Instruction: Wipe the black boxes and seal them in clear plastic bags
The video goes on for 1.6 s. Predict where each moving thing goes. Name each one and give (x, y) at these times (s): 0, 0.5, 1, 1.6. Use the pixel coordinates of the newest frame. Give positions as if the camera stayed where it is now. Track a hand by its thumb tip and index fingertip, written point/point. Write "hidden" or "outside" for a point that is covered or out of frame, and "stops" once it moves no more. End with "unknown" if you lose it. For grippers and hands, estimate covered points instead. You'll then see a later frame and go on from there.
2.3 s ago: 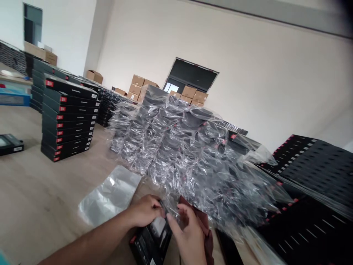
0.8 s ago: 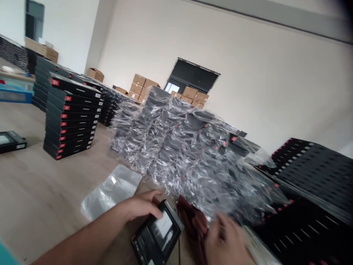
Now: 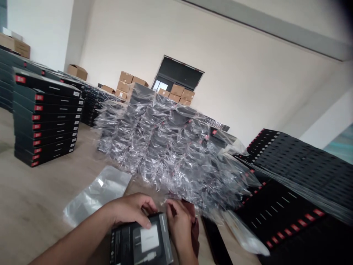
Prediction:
black charger box: (141, 241) (144, 233) (141, 245) (139, 247)
left hand: (150, 230)/(158, 213) (149, 223)/(155, 192) (149, 239)/(159, 213) (150, 235)/(158, 211)

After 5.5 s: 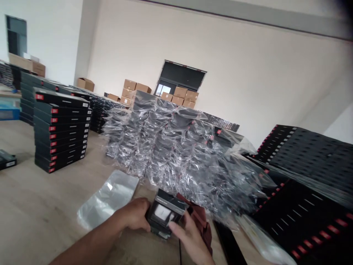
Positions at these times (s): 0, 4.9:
black charger box: (167, 215) (155, 93)
black charger box: (6, 160) (163, 202)
maroon cloth: (200, 219) (178, 245)
clear plastic bag: (170, 200) (155, 92)
left hand: (149, 233)/(154, 215) (162, 192)/(159, 175)
right hand: (169, 224)/(171, 205) (173, 207)/(165, 186)

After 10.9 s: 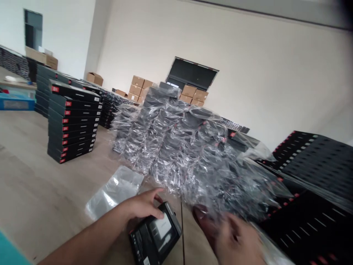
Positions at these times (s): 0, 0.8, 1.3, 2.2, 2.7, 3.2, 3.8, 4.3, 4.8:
black charger box: (156, 235) (157, 236) (155, 233) (153, 236) (152, 237) (148, 240) (155, 223) (158, 222) (172, 213)
clear plastic bag: (212, 221) (173, 204) (176, 206) (179, 212) (179, 204) (173, 209) (174, 199) (173, 197) (182, 195)
left hand: (161, 217)/(166, 191) (166, 220)/(164, 202) (162, 208)/(166, 201) (161, 215)/(168, 208) (161, 219)/(168, 211) (159, 222)/(166, 215) (160, 197)/(164, 190) (160, 196)/(163, 192) (168, 195)/(167, 188)
right hand: (222, 217)/(223, 213) (179, 208)/(176, 210) (188, 216)/(184, 212) (183, 223)/(180, 224) (190, 214)/(188, 214) (180, 223)/(179, 220) (183, 214)/(181, 215) (184, 209)/(182, 209) unknown

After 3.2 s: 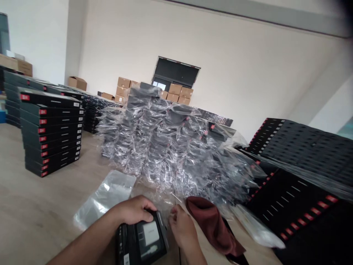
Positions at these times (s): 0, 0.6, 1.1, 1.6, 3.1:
black charger box: (142, 239) (149, 221) (151, 221) (163, 209) (182, 209)
clear plastic bag: (165, 205) (165, 195) (164, 193) (171, 190) (170, 224)
left hand: (152, 220)/(159, 212) (152, 196)/(155, 188) (151, 194)/(155, 190) (158, 192)/(157, 186) (160, 227)/(163, 202)
right hand: (173, 217)/(172, 215) (175, 209)/(173, 210) (175, 203)/(174, 204) unknown

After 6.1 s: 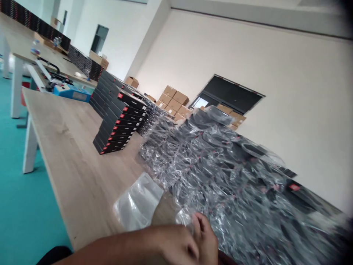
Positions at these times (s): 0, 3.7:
right hand: (193, 217)/(191, 215) (187, 226)/(186, 229)

